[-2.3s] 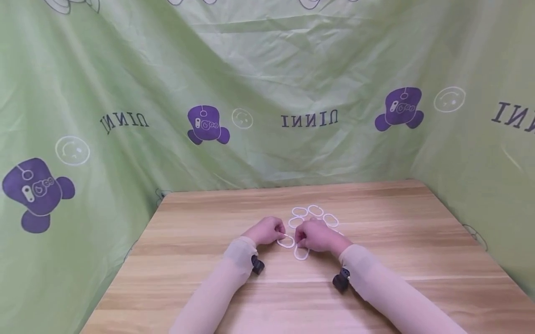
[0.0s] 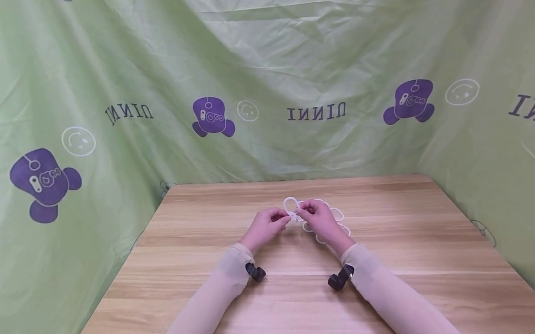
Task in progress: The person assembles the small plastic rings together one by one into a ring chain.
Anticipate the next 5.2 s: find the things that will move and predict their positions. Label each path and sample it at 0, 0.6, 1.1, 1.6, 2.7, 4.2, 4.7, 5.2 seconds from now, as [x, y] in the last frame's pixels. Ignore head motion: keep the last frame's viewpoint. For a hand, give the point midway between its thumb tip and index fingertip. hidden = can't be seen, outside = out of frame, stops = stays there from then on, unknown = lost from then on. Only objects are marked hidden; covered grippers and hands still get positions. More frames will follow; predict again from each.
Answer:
white plastic ring: [296, 218] [287, 217] [281, 218] [279, 219] [286, 227] [296, 246] [291, 237] [290, 237]
white plastic ring: [291, 205] [288, 205] [283, 206] [284, 208] [288, 216] [297, 232] [290, 227] [289, 227]
white plastic ring: [310, 226] [310, 226] [310, 226] [311, 226] [297, 217] [296, 217] [292, 215] [291, 214]
left hand: [291, 219] [281, 210] [276, 210] [278, 210] [283, 216] [291, 223] [286, 217] [285, 218]
right hand: [298, 212] [298, 214] [314, 219] [316, 223] [298, 209] [298, 208] [299, 210] [326, 228]

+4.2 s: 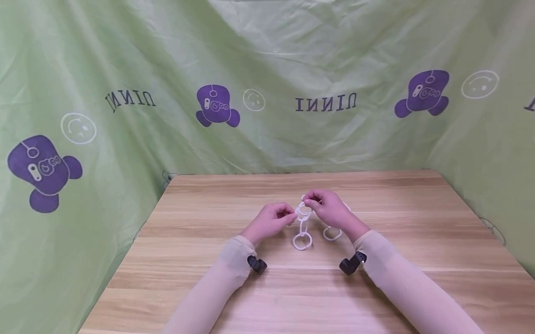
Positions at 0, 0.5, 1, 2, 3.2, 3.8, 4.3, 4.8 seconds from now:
white plastic ring: [303, 241] [298, 233] [297, 232] [296, 232] [304, 242] stops
white plastic ring: [303, 227] [297, 222] [295, 222] [295, 220] [301, 234] [304, 234] [303, 231] [299, 235]
white plastic ring: [303, 212] [299, 210] [298, 209] [298, 211] [306, 222] [306, 229] [302, 223] [301, 225]
white plastic ring: [333, 233] [333, 233] [333, 233] [323, 226] [312, 225] [310, 218] [306, 210] [304, 212]
right hand: [305, 203] [306, 205] [333, 223] [326, 220] [312, 217] [312, 211] [313, 208] [336, 208]

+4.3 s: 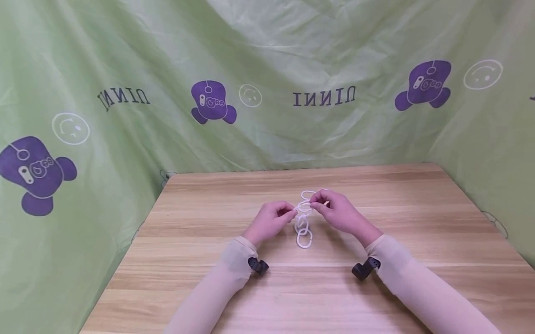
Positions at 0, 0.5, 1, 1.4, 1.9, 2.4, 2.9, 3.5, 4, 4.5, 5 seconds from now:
white plastic ring: [304, 208] [303, 210] [303, 210] [304, 212] [305, 213] [308, 218] [311, 228] [314, 229] [314, 233] [308, 230] [303, 218]
white plastic ring: hidden [349, 222] [349, 222] [352, 224] [348, 226] [327, 230] [321, 230] [322, 231] [319, 227] [313, 218] [308, 208]
left hand: [297, 214] [297, 215] [297, 215] [298, 216] [299, 217] [302, 220] [306, 227] [308, 229] [311, 232] [305, 225] [299, 214]
right hand: [312, 205] [336, 205] [351, 218] [359, 224] [350, 221] [328, 222] [320, 221] [320, 224] [317, 220] [314, 212] [318, 205]

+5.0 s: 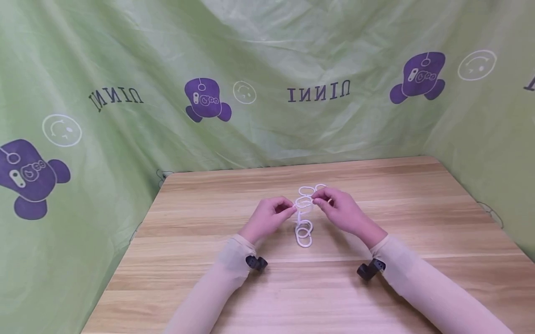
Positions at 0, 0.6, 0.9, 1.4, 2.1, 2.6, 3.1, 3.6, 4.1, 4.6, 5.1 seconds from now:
white plastic ring: [303, 230] [292, 234] [292, 232] [291, 232] [292, 232] [294, 233] hidden hidden hidden hidden hidden
white plastic ring: [300, 214] [285, 208] [288, 210] [289, 212] hidden hidden hidden hidden hidden hidden hidden
white plastic ring: [304, 204] [290, 195] [291, 199] [294, 202] [297, 208] [300, 211] [304, 216] [305, 215] [306, 225] [302, 218] [300, 218]
white plastic ring: [329, 204] [329, 204] [329, 204] [327, 206] [321, 205] [313, 208] [310, 214] [308, 217] [306, 211] [301, 205] [301, 204]
left hand: [296, 211] [282, 198] [284, 202] [287, 204] [290, 208] [294, 211] [297, 215] [298, 215] [299, 222] [297, 213] [294, 208]
right hand: [315, 201] [335, 196] [326, 198] [323, 202] [321, 199] [310, 200] [308, 205] [309, 208] [308, 202] [307, 199] [319, 195]

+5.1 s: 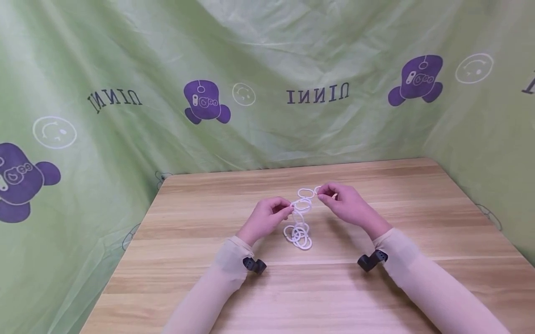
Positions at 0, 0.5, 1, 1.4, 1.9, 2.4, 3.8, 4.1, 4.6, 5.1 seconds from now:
white plastic ring: [301, 206] [303, 210] [305, 212] [304, 213] [304, 213] [306, 215] [307, 219] [308, 219] [309, 226] [306, 220]
white plastic ring: hidden [339, 201] [339, 201] [338, 203] [340, 205] [332, 206] [314, 212] [314, 213] [311, 213] [303, 206]
left hand: [294, 210] [295, 213] [297, 216] [297, 216] [298, 217] [299, 218] [302, 221] [303, 221] [305, 224] [301, 219]
right hand: [320, 197] [341, 195] [338, 197] [339, 198] [341, 199] [330, 199] [311, 206] [312, 206] [312, 205] [308, 199]

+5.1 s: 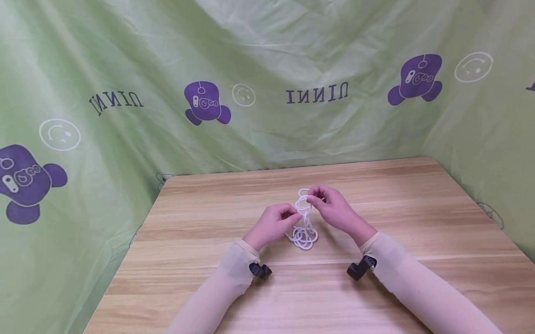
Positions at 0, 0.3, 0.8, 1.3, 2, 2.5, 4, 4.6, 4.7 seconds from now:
white plastic ring: [303, 205] [302, 203] [295, 199] [295, 200] [294, 199] [295, 201] [292, 211] [298, 214] [297, 214]
white plastic ring: [303, 204] [303, 204] [303, 204] [303, 204] [303, 203] [305, 200] [315, 216] [310, 216] [310, 216]
left hand: [302, 218] [299, 215] [290, 204] [288, 204] [287, 203] [288, 205] [290, 208] [296, 213] [296, 214]

